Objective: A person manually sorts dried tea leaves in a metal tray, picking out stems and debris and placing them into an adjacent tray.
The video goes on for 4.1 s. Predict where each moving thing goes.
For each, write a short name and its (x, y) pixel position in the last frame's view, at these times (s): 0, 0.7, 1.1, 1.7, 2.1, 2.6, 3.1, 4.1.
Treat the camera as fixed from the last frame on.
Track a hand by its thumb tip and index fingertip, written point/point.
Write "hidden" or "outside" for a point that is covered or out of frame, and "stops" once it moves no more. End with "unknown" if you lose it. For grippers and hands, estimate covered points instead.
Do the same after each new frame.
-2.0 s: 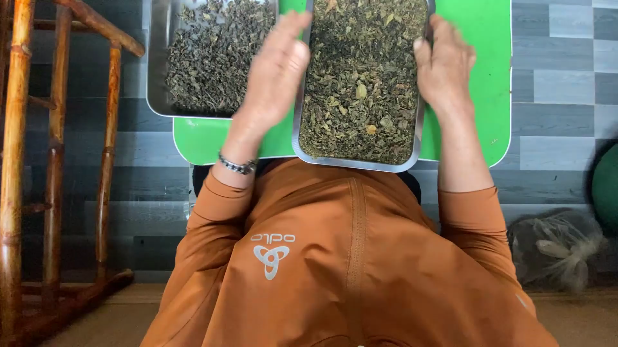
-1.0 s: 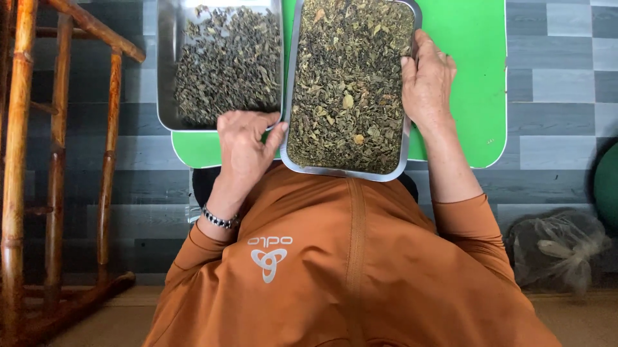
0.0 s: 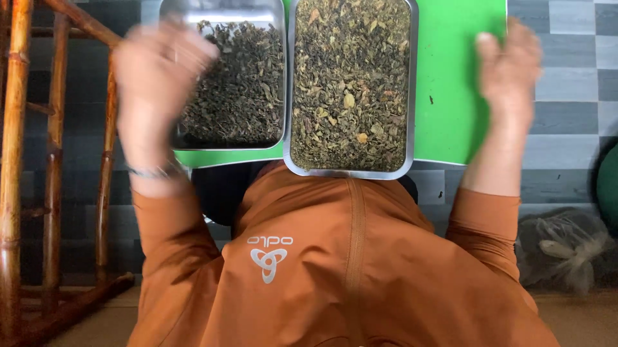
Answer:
small green table: (340, 66) (338, 76) (338, 79) stops
left hand: (206, 41)/(195, 32) (122, 81)/(178, 70) (125, 75)/(163, 78) (333, 83)/(327, 67) (329, 53)/(323, 58) (296, 64)/(303, 46) (313, 91)/(324, 83) (330, 103)/(332, 108)
right hand: (485, 36)/(511, 19) (502, 93)/(508, 98) (501, 94)/(512, 85) (347, 63)/(351, 59) (362, 81)/(346, 86) (350, 112)/(330, 117) (370, 109)/(352, 118) (366, 109)/(360, 106)

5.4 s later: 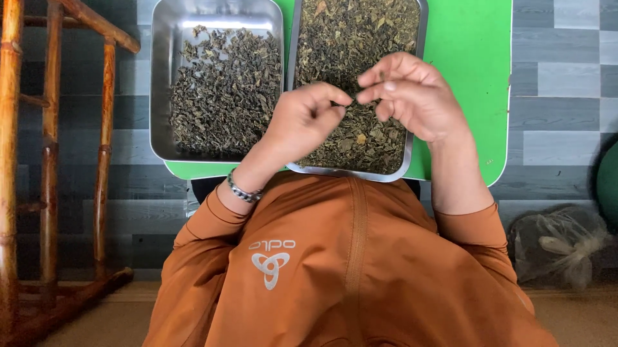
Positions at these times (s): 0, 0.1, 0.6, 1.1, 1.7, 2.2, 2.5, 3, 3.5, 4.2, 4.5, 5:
left hand: (342, 109)/(352, 102) (338, 105)/(355, 95) (312, 116)/(326, 121) (322, 111)/(336, 103) (349, 120)/(354, 116) (337, 118)/(341, 124) (337, 119)/(338, 118) (338, 113)/(347, 110) (329, 110)/(336, 115) (327, 93)/(336, 100) (336, 93)/(339, 95) (332, 98)/(335, 101)
right hand: (380, 88)/(378, 79) (385, 85)/(381, 68) (347, 100)/(340, 82) (372, 80)/(364, 88) (382, 112)/(378, 105) (381, 113)/(376, 106) (399, 95)/(394, 94) (376, 107)/(371, 104) (376, 106)/(374, 103) (395, 82)/(396, 89) (362, 91)/(362, 92) (353, 105)/(347, 104)

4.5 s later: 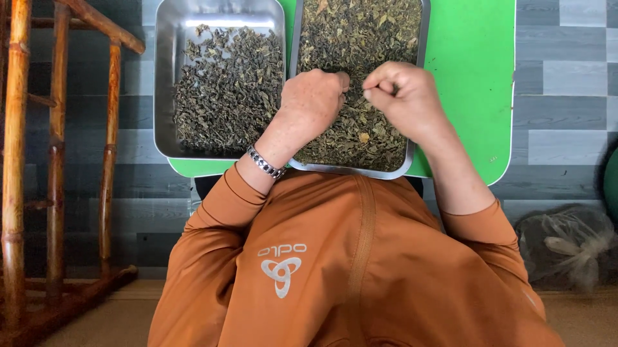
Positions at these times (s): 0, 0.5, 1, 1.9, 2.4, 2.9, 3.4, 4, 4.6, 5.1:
left hand: (338, 92)/(341, 94) (334, 97)/(337, 100) (339, 93)/(342, 100) (297, 77)/(310, 68) (340, 102)/(351, 104) (336, 105)/(349, 101) (310, 111)/(326, 117) (300, 100)/(306, 102) (301, 101)/(308, 104) (317, 110)/(324, 110)
right hand: (364, 90)/(364, 91) (355, 104)/(349, 103) (384, 86)/(375, 91) (354, 123)/(361, 127) (371, 118)/(366, 118) (376, 105)/(366, 109) (376, 124)/(364, 121) (369, 104)/(357, 100) (342, 98)/(343, 107) (361, 91)/(364, 100)

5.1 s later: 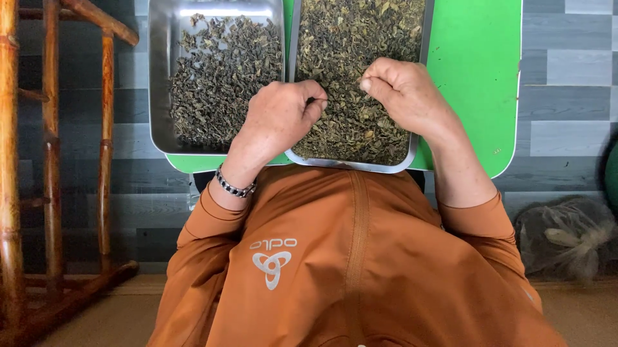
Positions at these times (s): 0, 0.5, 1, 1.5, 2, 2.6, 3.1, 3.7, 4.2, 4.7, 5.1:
left hand: (317, 103)/(325, 102) (313, 97)/(317, 96) (322, 96)/(330, 105) (327, 102)/(337, 98) (311, 85)/(317, 80) (304, 106)/(311, 102) (300, 101)/(306, 98) (325, 105)/(332, 102) (360, 106)/(351, 116) (337, 86)/(335, 99) (311, 77)/(310, 88)
right hand: (362, 82)/(365, 91) (356, 89)/(356, 98) (372, 80)/(376, 89) (373, 100)/(367, 99) (352, 102)/(345, 102) (347, 110)/(343, 119) (334, 102)/(332, 113) (362, 92)/(364, 101) (360, 99)/(361, 99) (351, 123)/(352, 115) (365, 106)/(367, 102)

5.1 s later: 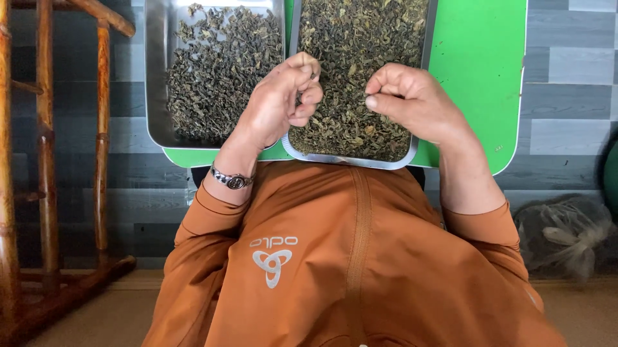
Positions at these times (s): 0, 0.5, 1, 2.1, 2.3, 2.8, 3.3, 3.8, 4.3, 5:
small bunch of picked tea leaves: (298, 98) (299, 100) (293, 100) hidden hidden hidden hidden (301, 101) (307, 97) (317, 100)
left hand: (312, 70)/(311, 81) (316, 62)/(312, 89) (300, 59)/(303, 77) (323, 103)/(331, 101) (338, 96)/(345, 96) (345, 87)/(353, 94) (329, 84)/(332, 95) (321, 75)/(319, 86) (323, 72)/(319, 84) (328, 69)/(326, 84)
right hand: (367, 101)/(369, 97) (374, 87)/(370, 98) (368, 86)/(361, 106) (368, 97)/(363, 104) (368, 97)/(365, 104) (370, 98)/(361, 93) (352, 112)/(341, 108) (371, 93)/(365, 97) (384, 88)/(372, 102) (361, 108)/(359, 104)

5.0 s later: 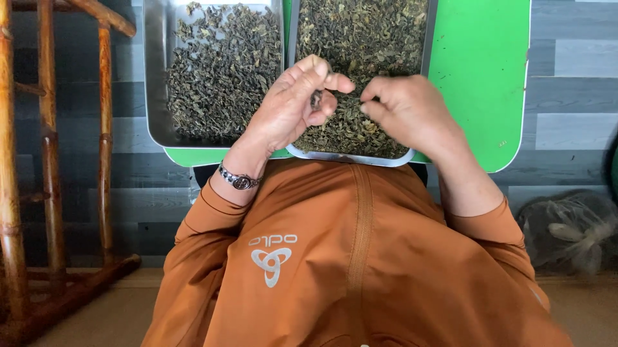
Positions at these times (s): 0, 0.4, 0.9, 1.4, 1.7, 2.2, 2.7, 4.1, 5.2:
small bunch of picked tea leaves and stems: hidden hidden (437, 90) (458, 85) hidden hidden hidden (425, 93) hidden
left hand: (326, 66)/(325, 82) (333, 79)/(335, 71) (397, 131)/(412, 114) (343, 88)/(349, 94) (332, 80)/(348, 66) (319, 75)/(324, 58) (331, 81)/(334, 69) (368, 82)/(364, 94) (370, 87)/(371, 92)
right hand: (361, 106)/(360, 101) (398, 87)/(391, 89) (428, 71)/(426, 65) (421, 77)/(423, 75) (387, 98)/(383, 99) (375, 98)/(370, 99) (386, 85)/(387, 96) (403, 57)/(410, 82) (410, 66)/(406, 68)

